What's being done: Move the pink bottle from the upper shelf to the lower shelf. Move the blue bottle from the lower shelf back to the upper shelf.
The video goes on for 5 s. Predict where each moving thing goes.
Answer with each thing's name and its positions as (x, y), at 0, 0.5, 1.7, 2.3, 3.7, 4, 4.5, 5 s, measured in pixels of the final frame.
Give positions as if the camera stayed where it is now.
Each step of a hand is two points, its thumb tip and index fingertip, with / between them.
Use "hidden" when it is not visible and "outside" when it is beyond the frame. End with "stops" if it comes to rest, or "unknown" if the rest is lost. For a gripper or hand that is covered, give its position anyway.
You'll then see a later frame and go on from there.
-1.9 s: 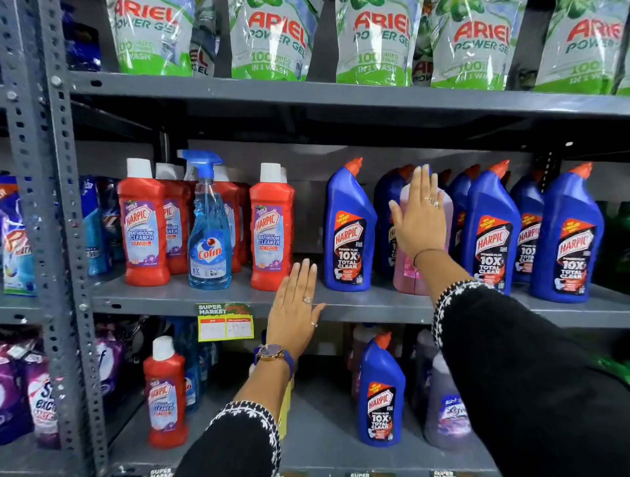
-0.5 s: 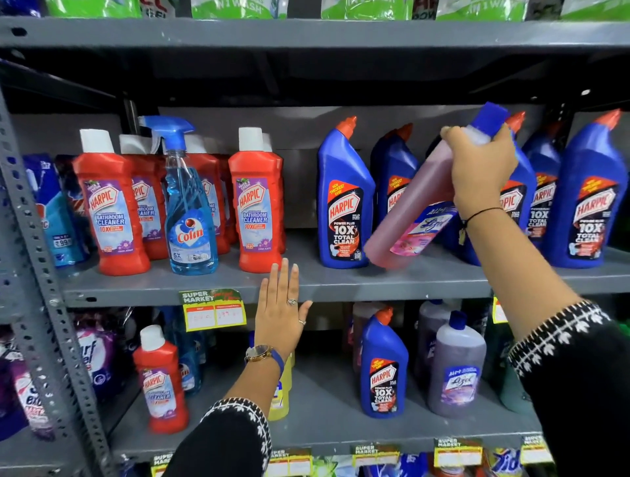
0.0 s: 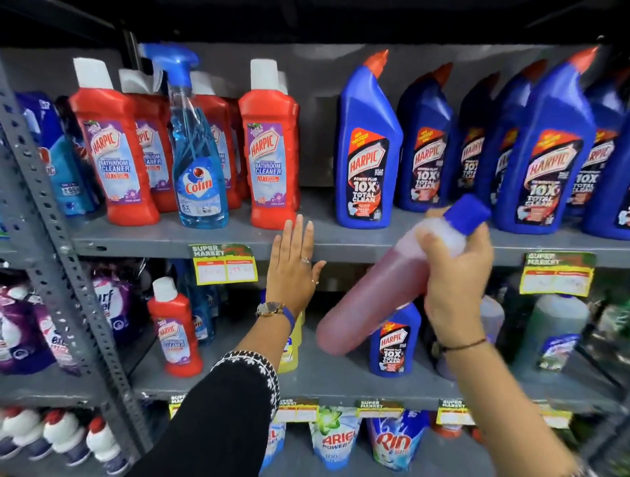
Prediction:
pink Lizol bottle with blue cap: (394, 285) (337, 324) (338, 335) stops
blue Harpic bottle with orange cap: (395, 337) (395, 337) (395, 337) (388, 327) (463, 140) (451, 141) (449, 152) (451, 149)
right hand: (422, 232)/(436, 213) (325, 295)/(344, 286) (357, 285)/(391, 277) (371, 316)/(405, 297) (434, 93)/(502, 46) (421, 105)/(475, 62) (415, 133)/(496, 91) (415, 194)/(490, 162)

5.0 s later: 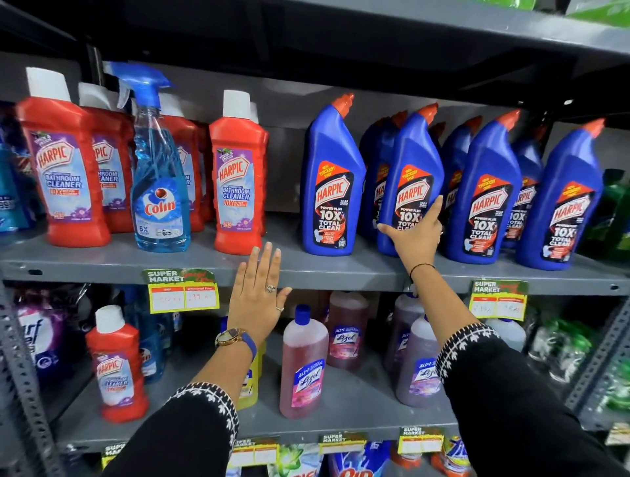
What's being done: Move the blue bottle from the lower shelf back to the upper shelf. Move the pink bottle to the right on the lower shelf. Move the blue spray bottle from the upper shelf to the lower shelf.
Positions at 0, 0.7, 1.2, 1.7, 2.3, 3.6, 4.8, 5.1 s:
pink Lizol bottle with blue cap: (303, 366) (303, 366) (303, 366) (315, 356) (354, 351) (359, 357) stops
left hand: (285, 282)/(274, 243) (285, 281)/(274, 243) (285, 281)/(274, 245) (284, 280)/(274, 246) (285, 280)/(274, 245) (167, 261)/(149, 218) outside outside
right hand: (377, 224)/(441, 199) (358, 256)/(418, 236) (279, 358)/(326, 319) (297, 351)/(339, 322) (336, 341)/(380, 322) (183, 380)/(218, 334) (133, 199)/(193, 184) (128, 201)/(184, 181)

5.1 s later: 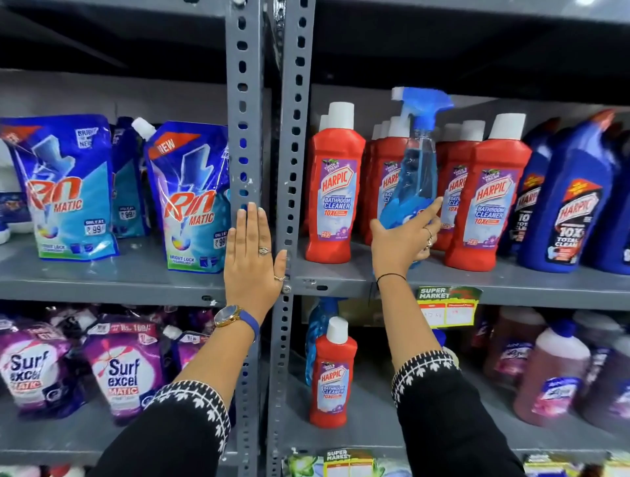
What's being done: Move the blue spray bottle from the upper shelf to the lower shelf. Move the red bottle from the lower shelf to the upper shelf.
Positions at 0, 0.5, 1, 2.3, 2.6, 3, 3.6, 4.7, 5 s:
blue Colin spray bottle: (411, 182) (399, 188) (362, 290) (380, 368) (376, 366) (377, 367) (378, 373) stops
red Harpic bottle with white cap: (333, 374) (333, 374) (333, 374) (333, 374) (333, 374) (333, 374) (333, 368) (345, 322) (376, 264)
right hand: (375, 220)/(441, 201) (362, 226)/(395, 196) (360, 313)/(328, 295) (358, 372)/(392, 367) (354, 371)/(397, 371) (358, 376)/(404, 368) (302, 384)/(355, 366) (311, 337)/(362, 302) (355, 265)/(387, 247)

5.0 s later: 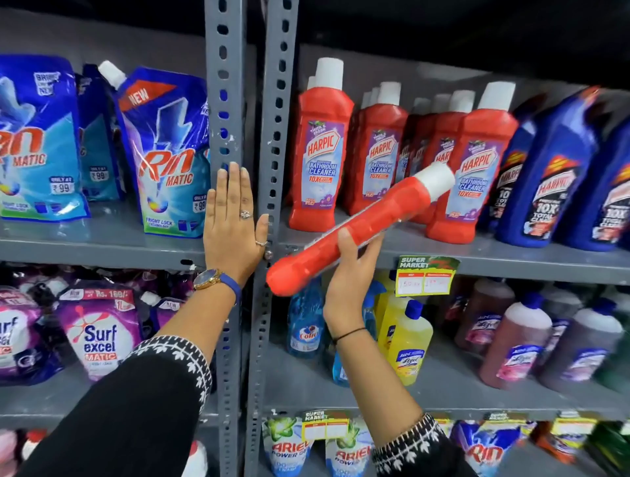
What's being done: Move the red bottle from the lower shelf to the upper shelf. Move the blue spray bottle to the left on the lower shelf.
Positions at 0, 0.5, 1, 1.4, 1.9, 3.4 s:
blue Colin spray bottle: (362, 329) (362, 329) (362, 329) (362, 329) (358, 327) (306, 335)
red Harpic bottle with white cap: (359, 229) (418, 151) (400, 154) stops
right hand: (337, 229)/(370, 214) (373, 164)/(449, 160) (369, 166)/(423, 154) (371, 171)/(424, 160) (340, 306)/(346, 302) (295, 329)/(321, 319)

